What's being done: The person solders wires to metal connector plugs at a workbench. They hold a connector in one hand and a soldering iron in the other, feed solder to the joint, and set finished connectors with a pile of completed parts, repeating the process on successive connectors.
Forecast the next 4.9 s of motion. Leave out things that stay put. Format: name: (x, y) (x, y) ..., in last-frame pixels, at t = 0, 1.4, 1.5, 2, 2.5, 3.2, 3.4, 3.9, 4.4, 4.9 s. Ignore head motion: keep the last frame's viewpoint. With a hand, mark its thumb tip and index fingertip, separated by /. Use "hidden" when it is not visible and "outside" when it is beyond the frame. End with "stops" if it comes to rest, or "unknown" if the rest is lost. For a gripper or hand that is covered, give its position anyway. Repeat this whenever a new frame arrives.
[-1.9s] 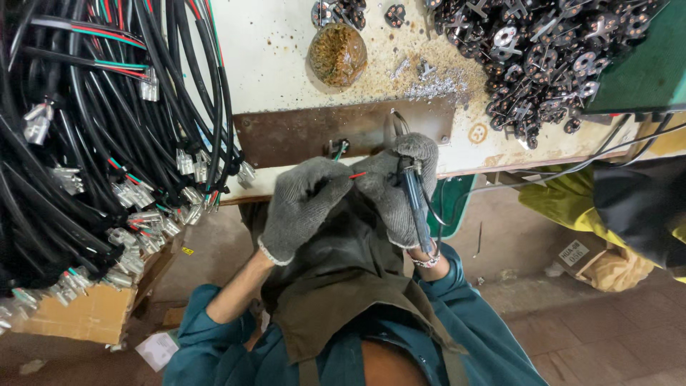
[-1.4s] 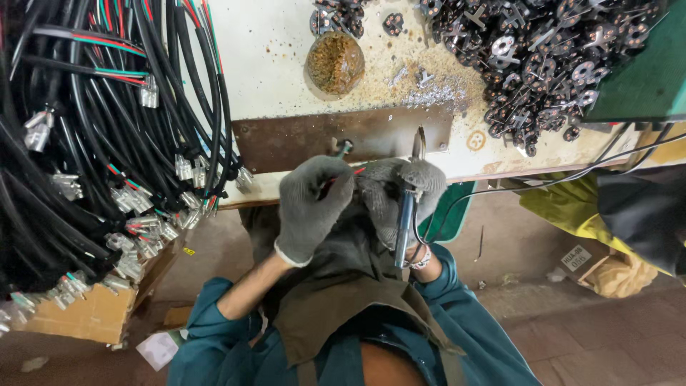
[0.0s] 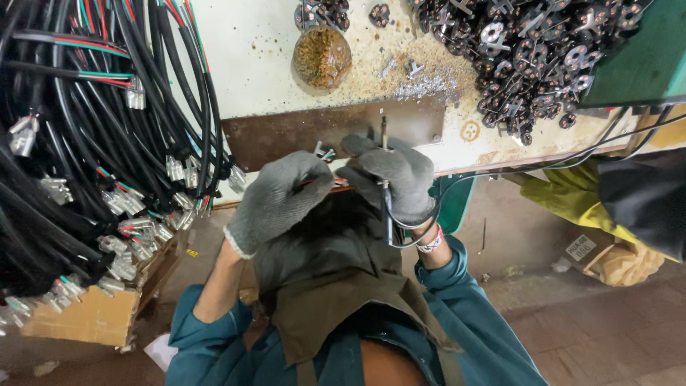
blue-handled soldering iron: (386, 184) (386, 179) (386, 180) (409, 199) (389, 206) (394, 203) (396, 203) (398, 198) (391, 200) (441, 170)
black cable with red and green wires: (313, 181) (328, 158) stops
round metal connector plug: (326, 154) (347, 149) stops
left hand: (328, 184)/(323, 179) (336, 156)/(329, 150) (338, 156)/(330, 148) (334, 154)/(331, 149) (339, 162)/(334, 154) (338, 165)/(340, 150) (340, 167)/(340, 150) (341, 170)/(340, 153) (339, 167)/(337, 153) (338, 162)/(339, 151)
right hand: (351, 173)/(368, 164) (343, 167)/(367, 148) (344, 167)/(366, 147) (376, 172)/(373, 157) (368, 192)/(367, 182) (372, 180)/(372, 177) (374, 190)/(374, 179) (370, 181)/(371, 176) (366, 179)/(368, 173) (396, 134)/(419, 117)

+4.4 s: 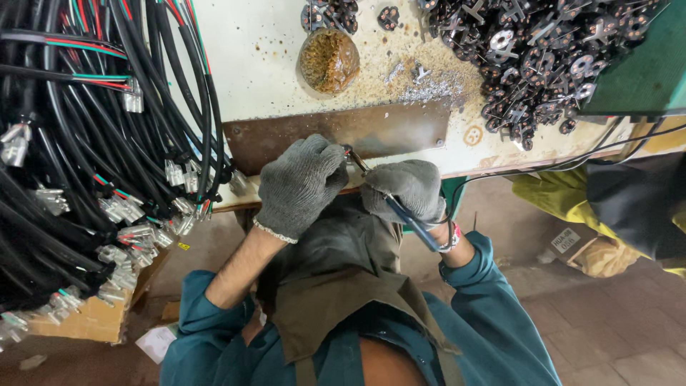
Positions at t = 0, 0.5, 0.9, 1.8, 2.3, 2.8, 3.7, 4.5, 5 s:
blue-handled soldering iron: (392, 203) (445, 176) (413, 116) (387, 182) (417, 192) (393, 169) (429, 169) (421, 205) (405, 197)
black cable with red and green wires: (332, 167) (331, 165) (332, 166) (309, 162) (329, 168) (334, 173) hidden hidden hidden
round metal connector plug: (346, 150) (346, 151) (347, 151) (327, 147) (343, 154) hidden hidden hidden hidden
round metal connector plug: (388, 18) (388, 18) (388, 18) (388, 18) (388, 18) (365, 129) stops
black cable with red and green wires: hidden hidden hidden hidden hidden hidden hidden (74, 161) (313, 201)
left hand: (341, 169)/(339, 156) (340, 165)/(342, 155) (341, 163)/(339, 157) (319, 154)/(316, 157) (338, 162)/(332, 161) (352, 175)/(335, 164) (324, 107)/(325, 41) (281, 200)/(282, 180) (335, 201)/(332, 195)
right hand: (367, 181)/(370, 176) (400, 139)/(423, 123) (387, 84)/(395, 73) (379, 165)/(370, 145) (395, 164)/(400, 154) (355, 154)/(376, 142) (402, 140)/(428, 134) (387, 164)/(393, 153) (376, 184)/(374, 171)

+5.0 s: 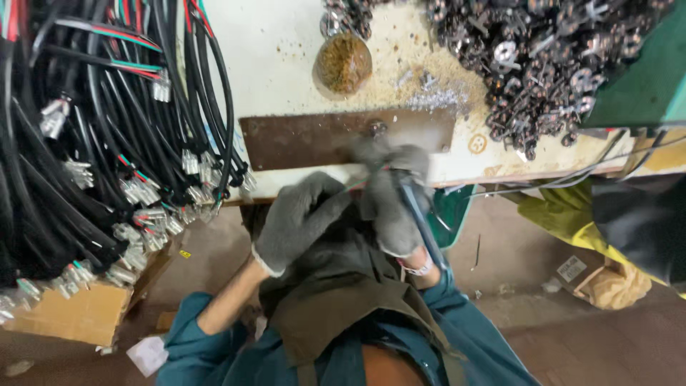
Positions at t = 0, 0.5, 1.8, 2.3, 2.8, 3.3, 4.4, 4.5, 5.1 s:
round metal connector plug: (376, 130) (376, 130) (376, 130) (376, 130) (376, 130) (376, 129) (352, 146) stops
black cable with red and green wires: (319, 199) (343, 188) (349, 202) (353, 195) (356, 186) (316, 111) (333, 166) stops
left hand: (341, 200)/(338, 195) (337, 200)/(338, 183) (342, 201)/(346, 194) (347, 200)/(348, 195) (351, 193)/(350, 189) (336, 100)/(325, 99) (343, 160)/(341, 149) (344, 160)/(341, 149) (349, 168)/(349, 149)
right hand: (381, 185)/(380, 173) (360, 194)/(391, 170) (359, 206)/(379, 188) (359, 202)/(365, 190) (361, 199)/(370, 184) (372, 157)/(405, 151) (379, 189)/(387, 181) (379, 188)/(384, 180) (376, 187)/(378, 177)

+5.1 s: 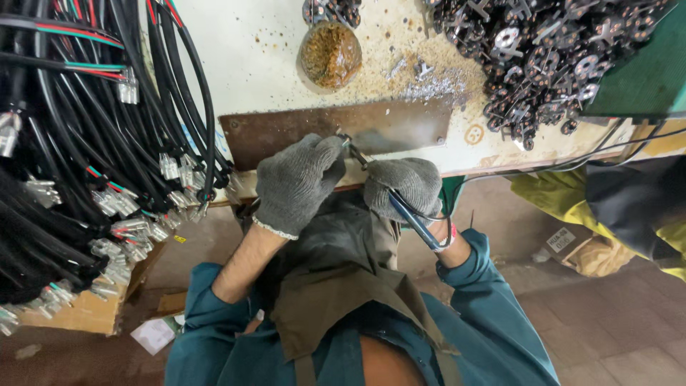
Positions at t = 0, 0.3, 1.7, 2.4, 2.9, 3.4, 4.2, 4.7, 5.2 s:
blue-handled soldering iron: (394, 198) (397, 195) (466, 193) (378, 206) (389, 185) (390, 207) (403, 181) (412, 179) (419, 180)
round metal connector plug: (343, 139) (343, 139) (340, 142) (337, 138) (339, 145) (343, 155) (345, 146) (353, 150) (349, 150)
black cable with red and green wires: (328, 164) (327, 162) (324, 164) (321, 157) (336, 167) (339, 166) (333, 170) (341, 167) (297, 79)
left hand: (341, 162)/(340, 142) (339, 155)/(339, 140) (335, 157)/(333, 149) (333, 149)/(330, 146) (329, 177)/(332, 161) (332, 172)/(330, 162) (341, 174)/(340, 166) (346, 169)/(344, 168) (305, 66)/(298, 68)
right hand: (370, 179)/(371, 170) (371, 179)/(375, 170) (444, 176)/(420, 172) (350, 179)/(348, 180) (345, 175)/(356, 162) (357, 179)/(367, 175) (359, 178)/(396, 152) (354, 185)/(374, 165) (379, 155)/(408, 148)

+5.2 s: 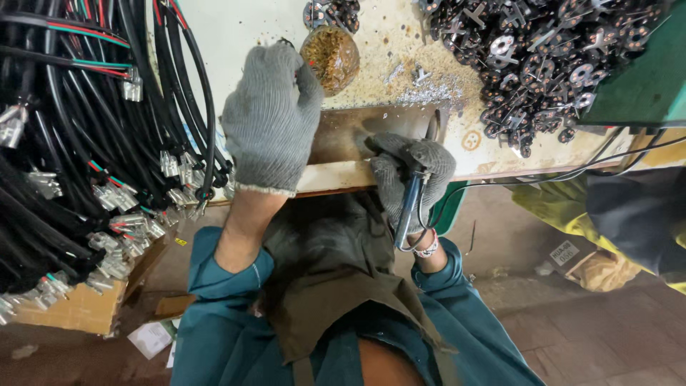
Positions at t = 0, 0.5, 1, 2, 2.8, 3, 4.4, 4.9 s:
blue-handled soldering iron: (416, 184) (382, 181) (386, 178) (387, 176) (384, 206) stops
black cable with red and green wires: (297, 81) (335, 171) (342, 169) (326, 157) (329, 163) stops
left hand: (305, 69)/(298, 70) (332, 174)/(332, 162) (341, 166)/(337, 157) (336, 150)/(331, 140) (341, 154)/(335, 151) (342, 158)/(334, 152) (340, 158)/(333, 152) (341, 164)/(333, 152)
right hand: (377, 159)/(405, 152) (352, 172)/(368, 156) (345, 171)/(371, 149) (349, 166)/(372, 145) (360, 189)/(363, 181) (362, 190)/(367, 180) stops

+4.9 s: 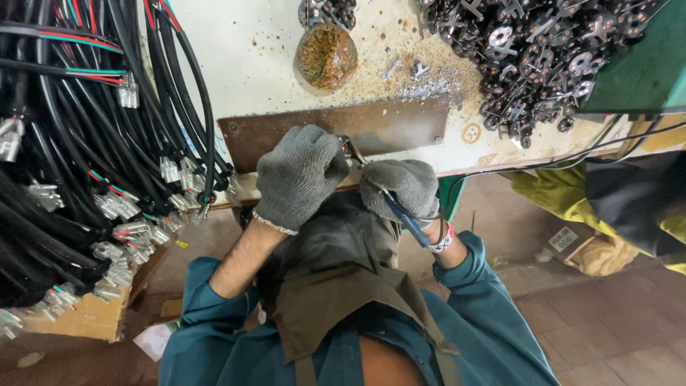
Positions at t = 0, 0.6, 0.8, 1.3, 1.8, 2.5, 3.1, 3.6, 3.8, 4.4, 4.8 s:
blue-handled soldering iron: (388, 197) (421, 181) (475, 117) (428, 179) (395, 165) (401, 169) (402, 173) (421, 164) (413, 162) (404, 172) (394, 202)
round metal connector plug: (343, 143) (319, 142) (321, 141) (319, 139) (321, 140) (341, 146) (340, 155) hidden hidden hidden hidden
black cable with red and green wires: (329, 161) (304, 155) (306, 152) (305, 154) (304, 155) (325, 162) (301, 177) hidden hidden hidden hidden
round metal connector plug: hidden hidden hidden (379, 129) (373, 125) (366, 122) (366, 125) (368, 121) (368, 121) (363, 129) (367, 121)
black cable with red and green wires: (207, 101) (207, 101) (207, 101) (207, 101) (207, 101) (207, 101) (207, 101) (207, 101) (200, 105) (208, 133) (333, 193)
left hand: (341, 162)/(333, 150) (310, 151)/(310, 154) (313, 150)/(312, 152) (315, 150)/(311, 151) (314, 149)/(311, 150) (334, 159)/(329, 159) (309, 183)/(300, 164) (277, 124)/(259, 94) (213, 123)/(197, 113) (231, 162)/(221, 148) (339, 201)/(334, 183)
right hand: (362, 184)/(372, 174) (387, 160)/(398, 154) (449, 67)/(477, 59) (405, 138)/(424, 140) (371, 146)/(379, 132) (372, 148)/(386, 135) (372, 148)/(402, 135) (395, 141)/(419, 131) (386, 142)/(409, 131) (373, 147)/(393, 138) (355, 179)/(387, 163)

